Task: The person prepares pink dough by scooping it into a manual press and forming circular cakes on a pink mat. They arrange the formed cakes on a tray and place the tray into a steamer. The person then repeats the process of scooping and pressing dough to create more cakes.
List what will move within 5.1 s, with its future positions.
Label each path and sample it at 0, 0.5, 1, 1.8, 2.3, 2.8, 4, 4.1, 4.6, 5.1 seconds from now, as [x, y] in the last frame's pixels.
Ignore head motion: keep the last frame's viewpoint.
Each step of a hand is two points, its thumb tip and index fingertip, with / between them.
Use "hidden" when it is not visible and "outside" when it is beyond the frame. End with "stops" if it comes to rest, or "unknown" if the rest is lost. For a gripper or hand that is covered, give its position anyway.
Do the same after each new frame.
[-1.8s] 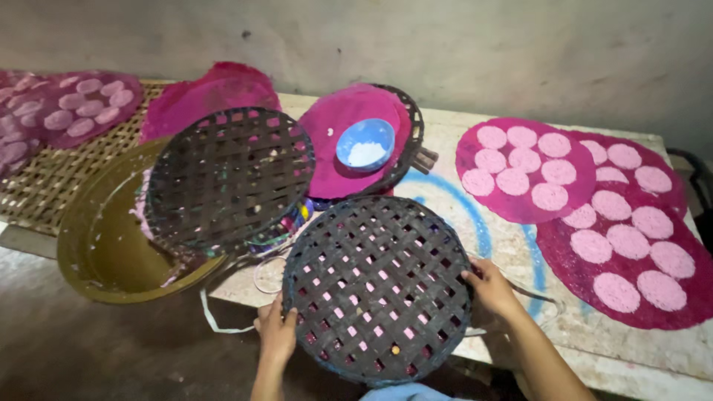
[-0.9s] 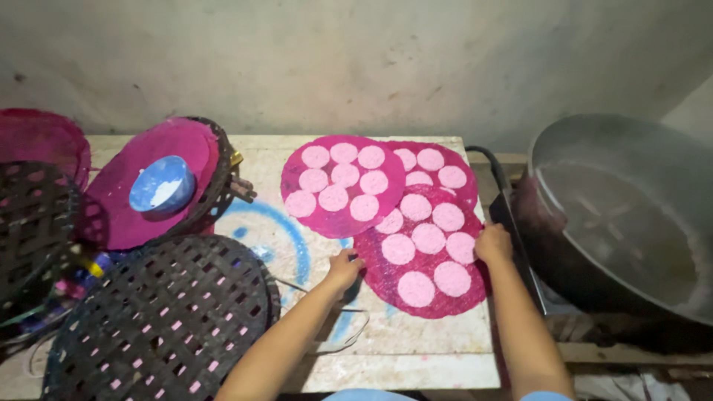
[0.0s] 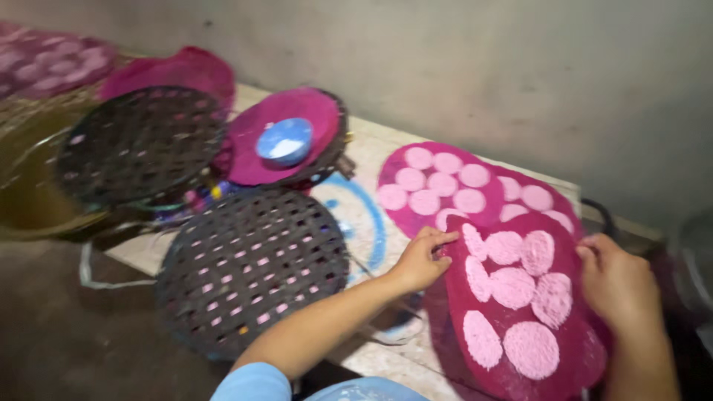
dark magenta mat with eight cakes: [521, 303] [273, 252] [248, 266] [243, 262] stops
dark woven bamboo tray: [141, 145] [141, 145] [141, 145] [141, 145] [141, 145] [141, 145] [151, 141] [149, 142] [128, 171] [164, 134]
small yellow cap: [217, 192] [217, 192] hidden hidden [195, 264] [284, 197] [270, 197] stops
small light purple cap: hidden hidden hidden hidden [224, 271] [201, 274] [183, 260] stops
small dark purple cap: hidden hidden hidden hidden [224, 262] [303, 196] [266, 321] stops
left hand: [447, 261]/[456, 238] [182, 259]/[181, 230] [141, 290]/[128, 269] [140, 285]/[135, 266] [189, 272]/[175, 234] [191, 276]/[161, 241] [89, 174]/[86, 184] [81, 173]/[78, 177] [16, 196]/[21, 194] [29, 199]/[36, 188]
right hand: [580, 249]/[585, 245] [335, 204]/[336, 203] [254, 197]/[257, 191] [246, 180]/[251, 175] [218, 250]/[213, 248] [298, 187]/[299, 181] [248, 243]/[249, 234] [254, 237]/[254, 230] [283, 241]/[280, 237] [287, 195]/[285, 183]

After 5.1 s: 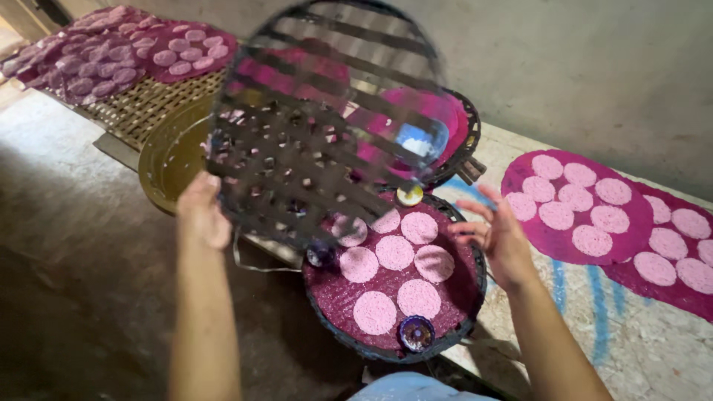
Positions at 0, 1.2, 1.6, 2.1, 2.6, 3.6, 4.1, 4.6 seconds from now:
bright pink mat with nine cakes: [576, 206] [576, 206] [576, 206] [581, 222] [586, 223] [628, 201] [428, 262] [394, 265]
dark woven bamboo tray: [329, 123] [398, 256] [398, 256] [398, 256] [398, 256] [398, 256] hidden hidden
left hand: [213, 181]/[218, 170] [300, 285]/[285, 272] [518, 231]/[521, 224] [522, 187]/[511, 182] [542, 186]/[536, 181] [554, 176]/[569, 153] [345, 273]/[341, 242] [287, 273]/[278, 254]
right hand: [506, 208]/[479, 189] [509, 246]/[515, 228] [684, 223]/[685, 218] [691, 227]/[696, 236] [671, 229]/[670, 241] [712, 176]/[712, 162] [488, 212]/[479, 194] [403, 198]/[398, 187]

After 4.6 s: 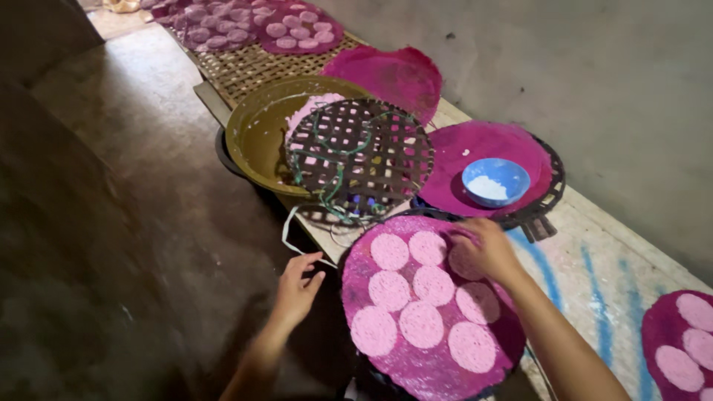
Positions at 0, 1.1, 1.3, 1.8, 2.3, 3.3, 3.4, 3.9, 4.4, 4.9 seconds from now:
woven tray with green string: [360, 159] [360, 159] [360, 159] [360, 159] [360, 159] [359, 167] [357, 167] [446, 285] [449, 312] [461, 303]
small red cap: hidden [414, 233] [421, 247] [427, 379] [427, 379] [427, 379] [427, 379] [427, 379] hidden hidden
small pink cap: hidden [418, 228] [426, 244] [465, 332] [515, 291] [515, 291] [515, 291] hidden hidden hidden
left hand: [323, 276]/[320, 255] [343, 279]/[346, 262] [340, 284]/[343, 266] [338, 285]/[342, 269] [344, 284]/[346, 274] [344, 219]/[351, 218] [344, 213]/[347, 213] [360, 292]/[374, 292] [364, 321]/[374, 308] [362, 316]/[344, 297]
right hand: [460, 242]/[458, 228] [403, 246]/[417, 219] [404, 265]/[422, 228] [443, 368]/[450, 312] [536, 339]/[547, 349] [553, 336]/[566, 327] [554, 338]/[564, 328] [574, 326]/[573, 296] [533, 372]/[544, 341] [561, 399]/[564, 369]

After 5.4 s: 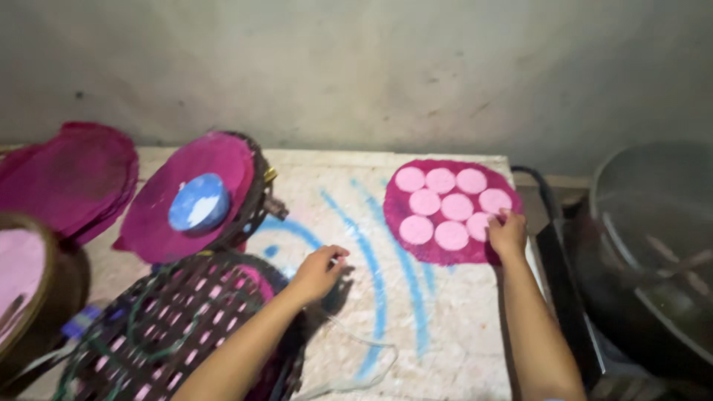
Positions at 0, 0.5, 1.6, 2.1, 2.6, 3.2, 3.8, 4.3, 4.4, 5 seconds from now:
dark woven tray stack with string handles: outside outside outside outside [195, 368] [180, 357] outside outside outside outside
bright pink mat with nine cakes: [254, 284] [254, 284] [254, 284] [254, 284] hidden hidden outside outside outside outside
dark magenta mat with nine cakes: [451, 209] [451, 218] [177, 327] [230, 327] [206, 351] [198, 332] [524, 232] outside outside outside
left hand: [343, 262]/[345, 254] [398, 212]/[382, 201] outside/[21, 366] outside [18, 393]/[18, 376] [78, 310]/[95, 294] [272, 52]/[292, 58] outside outside [698, 83]/[672, 99]
right hand: [488, 214]/[500, 207] [512, 201]/[517, 198] [210, 247]/[210, 244] [319, 286]/[315, 268] [355, 321]/[363, 321] [312, 296]/[301, 305] outside outside outside outside

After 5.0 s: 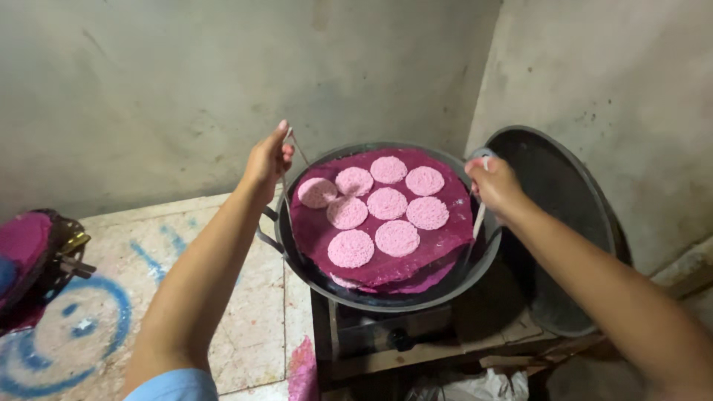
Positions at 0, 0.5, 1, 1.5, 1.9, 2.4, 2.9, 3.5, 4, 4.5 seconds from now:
dark woven tray stack with string handles: [381, 292] [417, 264] [417, 264] [417, 264] [417, 264] hidden hidden hidden hidden hidden
bright pink mat with nine cakes: [414, 284] [437, 258] [437, 258] [437, 258] [437, 258] hidden hidden hidden hidden hidden
dark magenta mat with nine cakes: [381, 214] [396, 201] [396, 201] [396, 201] [396, 201] hidden hidden hidden hidden hidden
large metal steamer lid: [557, 223] [557, 223] [570, 219] [572, 209] [581, 175] [444, 198] [425, 222] [432, 223] [465, 220] [465, 220]
left hand: [284, 125]/[292, 135] [205, 188]/[205, 189] [196, 305]/[194, 292] [157, 369]/[147, 362] [161, 368]/[156, 352] [323, 289]/[288, 274] [343, 278]/[304, 272] [344, 276]/[309, 268] outside outside
right hand: [470, 168]/[467, 172] [614, 210]/[613, 201] [583, 192]/[574, 188] [565, 196]/[559, 197] [570, 118]/[559, 114] [406, 144]/[399, 137] [389, 176]/[384, 170] [394, 179]/[384, 164] [396, 383]/[378, 359] outside

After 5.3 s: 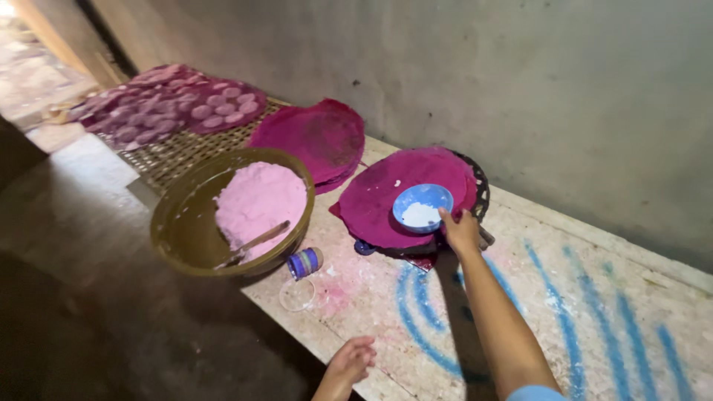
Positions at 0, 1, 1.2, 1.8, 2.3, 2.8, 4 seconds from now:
blue bowl of white powder: [422, 207] [516, 350] [538, 374] hidden hidden hidden hidden
black woven tray with pink mat: [410, 198] [421, 203] [469, 252] [511, 346] [510, 342] [505, 338] [509, 343]
left hand: [367, 356]/[370, 341] [383, 263]/[386, 250] [400, 287]/[405, 273] [431, 347]/[433, 335] [430, 344]/[433, 322] stops
right hand: [441, 210]/[460, 209] [541, 381]/[544, 372] [596, 395]/[610, 384] outside [527, 316]/[532, 301] [541, 325]/[533, 310] [524, 315]/[513, 292]

